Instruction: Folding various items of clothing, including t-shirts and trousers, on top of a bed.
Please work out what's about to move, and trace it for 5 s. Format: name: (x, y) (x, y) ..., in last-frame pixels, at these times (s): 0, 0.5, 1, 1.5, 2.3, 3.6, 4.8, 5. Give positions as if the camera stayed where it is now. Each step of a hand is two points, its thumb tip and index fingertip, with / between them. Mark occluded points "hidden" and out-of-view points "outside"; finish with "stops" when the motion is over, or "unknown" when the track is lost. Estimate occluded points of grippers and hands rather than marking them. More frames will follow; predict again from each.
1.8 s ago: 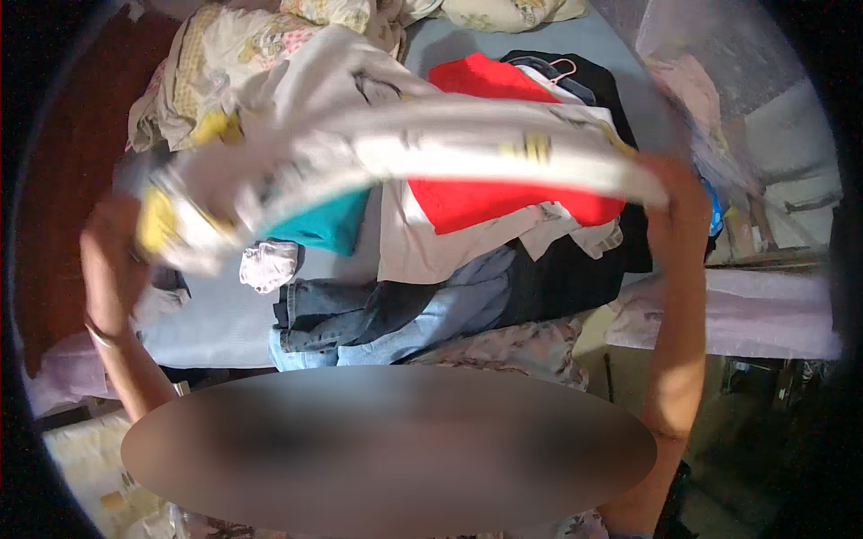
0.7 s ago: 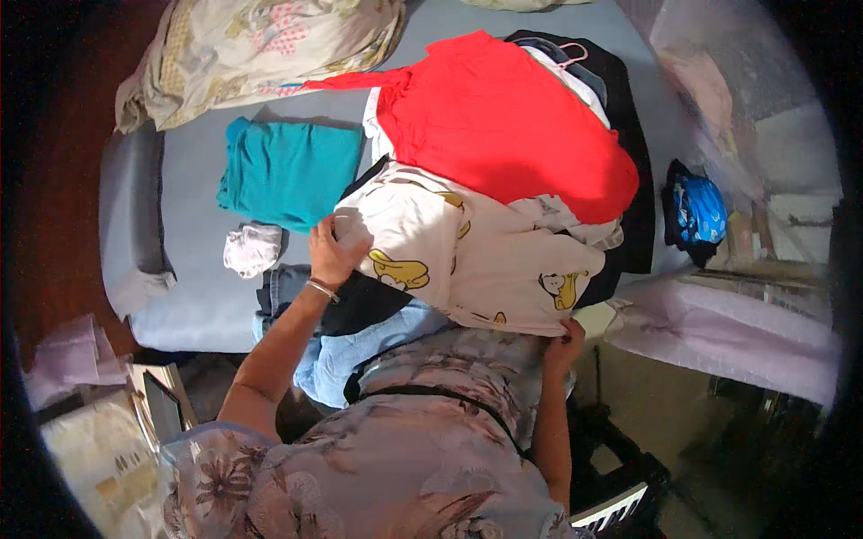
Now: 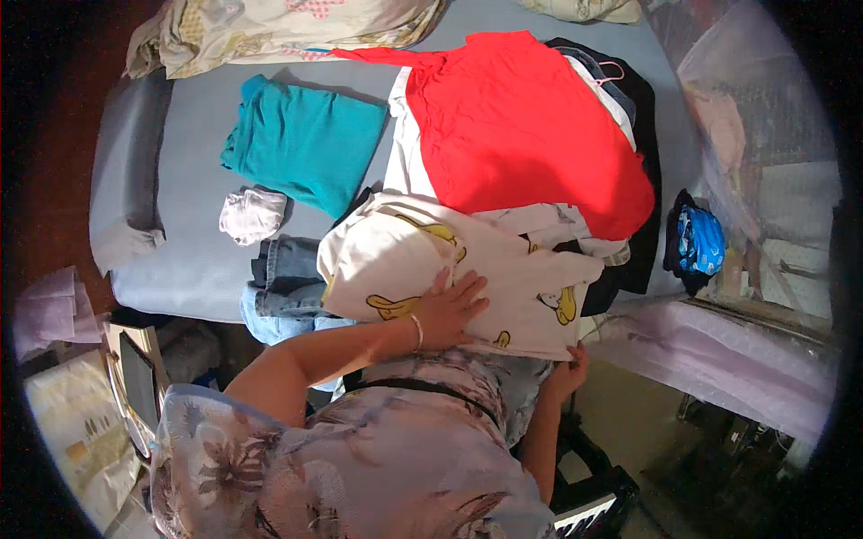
white garment with cartoon duck print: (456, 274) (466, 278) (462, 282) (467, 289) (457, 253) (394, 248) (182, 238) (186, 242)
left hand: (471, 334)/(487, 294) (461, 331)/(484, 295) (454, 341)/(472, 309) (422, 210)/(414, 193) (474, 316)/(496, 280) (339, 230)/(323, 221) (217, 240)/(187, 241) (391, 201)/(385, 169)
right hand: (561, 354)/(567, 350) (566, 358)/(566, 356) (553, 379)/(552, 378) (580, 296)/(578, 297) (556, 319)/(560, 323) (463, 278)/(476, 259) (472, 274)/(475, 262) (473, 275)/(475, 263)

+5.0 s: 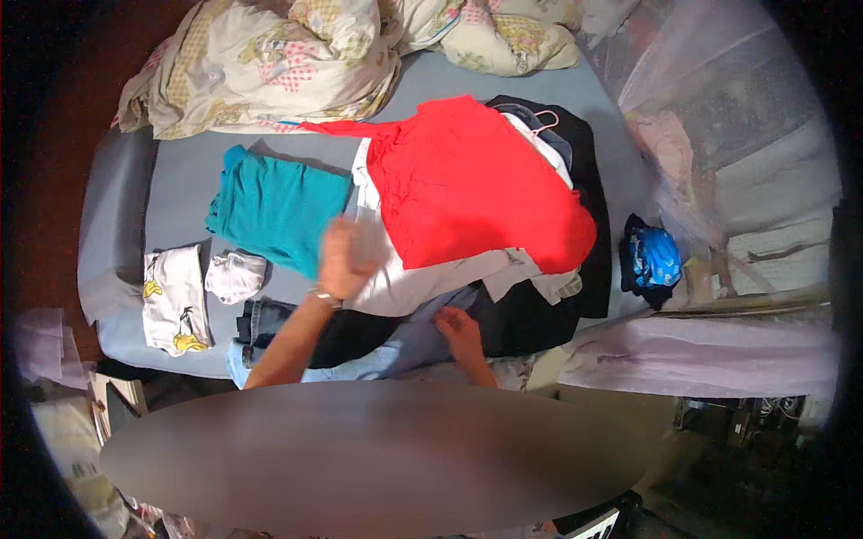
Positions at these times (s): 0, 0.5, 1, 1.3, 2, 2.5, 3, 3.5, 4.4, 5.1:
red t-shirt: (472, 186) (446, 229) (404, 259) (436, 99) (411, 295) (399, 316) (397, 295) (397, 323) (405, 328) (409, 322)
left hand: (359, 262)/(352, 233) (362, 321)/(360, 321) (325, 313)/(333, 295) (226, 78)/(234, 45) (282, 383)/(279, 368) (281, 385)/(278, 372) (356, 325)/(357, 296) (362, 338)/(365, 325) (458, 265)/(454, 256) (459, 228)/(460, 229)
right hand: (439, 323)/(440, 312) (487, 304)/(476, 293) (530, 285)/(517, 277) (672, 156)/(658, 140) (512, 398)/(513, 386) (522, 392)/(523, 379) (468, 313)/(490, 296) (465, 373)/(478, 357) (480, 344)/(495, 331) (488, 321)/(491, 321)

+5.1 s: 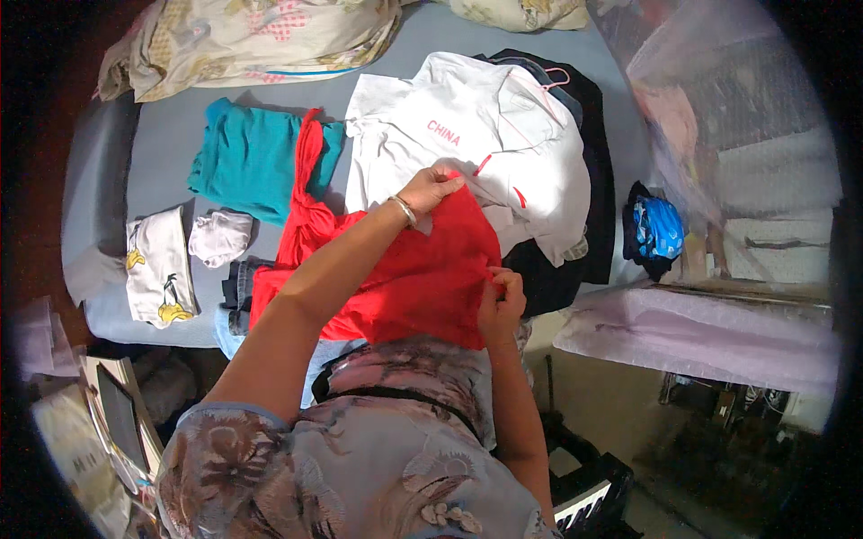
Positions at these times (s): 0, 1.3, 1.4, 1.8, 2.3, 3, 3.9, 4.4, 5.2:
red t-shirt: (405, 280) (403, 273) (405, 272) (409, 273) (418, 281) (398, 308) (402, 288) (390, 280) (410, 299)
left hand: (462, 182)/(462, 182) (433, 196)/(444, 197) (439, 196)/(449, 193) (461, 165)/(459, 157) (419, 270)/(416, 244) (456, 263)/(457, 242) (433, 228)/(429, 198) (464, 311)/(478, 273) (443, 257)/(444, 223)
right hand: (491, 281)/(495, 282) (470, 324)/(472, 316) (468, 326)/(470, 319) (466, 328)/(468, 321) (493, 268)/(500, 262) (487, 306)/(489, 307) (490, 317)/(507, 308) (475, 319)/(483, 315) (467, 330)/(467, 322)

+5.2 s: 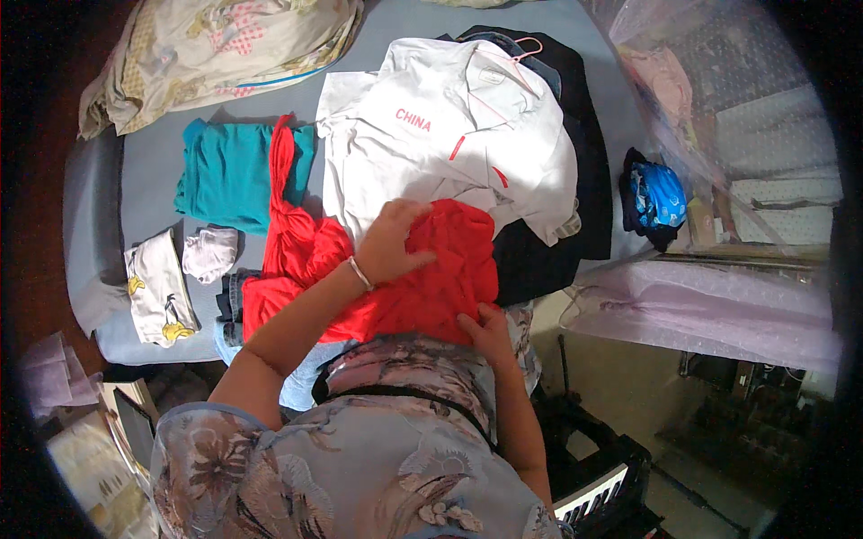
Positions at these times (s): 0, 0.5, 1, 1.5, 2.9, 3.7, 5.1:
red t-shirt: (398, 294) (399, 275) (403, 286) (409, 293) (396, 293) (423, 277) (428, 231)
left hand: (426, 248)/(424, 213) (389, 209)/(401, 209) (427, 244)/(438, 223) (440, 257)/(441, 202) (320, 292)/(323, 252) (275, 230)/(281, 214) (229, 184)/(223, 176)
right hand: (461, 320)/(461, 312) (474, 333)/(476, 322) (480, 329)/(485, 313) (483, 284)/(506, 260) (571, 325)/(585, 318) (619, 313)/(632, 300) (636, 306)/(650, 298)

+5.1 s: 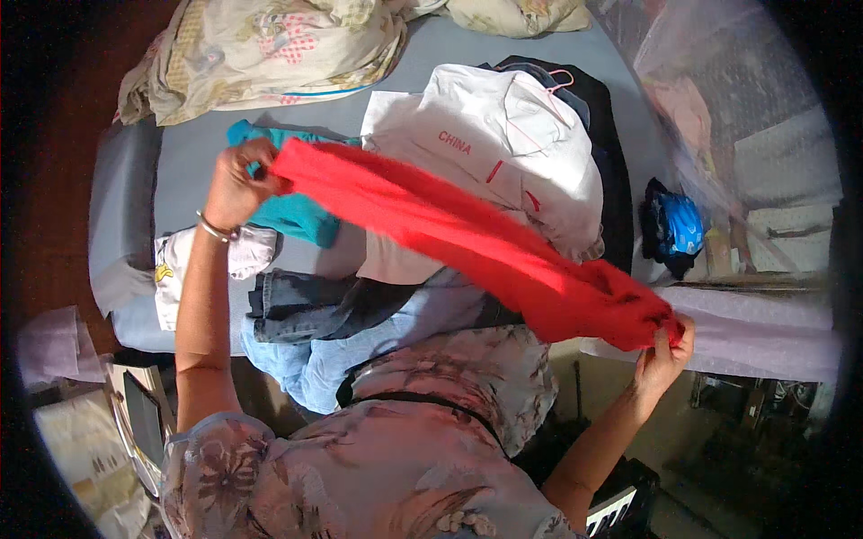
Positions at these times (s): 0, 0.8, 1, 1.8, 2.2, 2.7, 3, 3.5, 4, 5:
red t-shirt: (472, 243) (373, 254) (363, 245) (419, 261) (420, 257) (303, 236) (125, 216) (185, 287) stops
white CHINA polo shirt on a pink hanger: (483, 162) (483, 162) (483, 162) (483, 162) (483, 162) (483, 162) (483, 162) (483, 162) (476, 177) (499, 187)
left hand: (281, 183)/(275, 175) (237, 234)/(234, 225) (231, 222)/(233, 216) (394, 325)/(397, 316) (438, 303)/(431, 287) (281, 248)/(283, 219) (120, 248)/(119, 229) (260, 249)/(250, 246) (385, 290)/(399, 277) (304, 348)/(311, 335)
right hand: (653, 323)/(667, 315) (441, 348)/(439, 337) (450, 295)/(463, 274) (479, 294)/(502, 279) (479, 300)/(486, 282) (490, 296)/(489, 287) (495, 301)/(492, 294) (488, 308)/(487, 303) (588, 211)/(607, 203) (689, 151)/(697, 154)

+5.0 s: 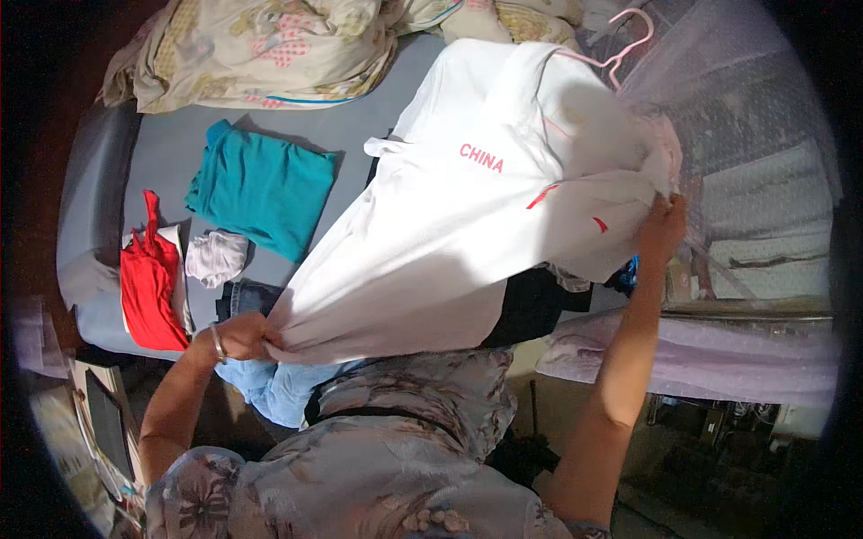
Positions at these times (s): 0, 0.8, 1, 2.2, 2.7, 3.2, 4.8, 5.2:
white CHINA polo shirt on a pink hanger: (472, 216) (427, 228) (420, 230) (407, 250) (403, 247) (411, 239) (410, 243) (399, 250)
left hand: (272, 362)/(279, 349) (271, 301)/(281, 291) (264, 303)/(273, 293) (237, 303)/(238, 301) (232, 299)/(225, 301) (229, 298)/(227, 298) unknown
right hand: (660, 195)/(667, 197) (450, 308)/(464, 280) (406, 376)/(410, 338) (414, 400)/(414, 397) (399, 398)/(399, 395) (434, 343)/(438, 316) (446, 331)/(452, 304) (510, 262)/(526, 227)

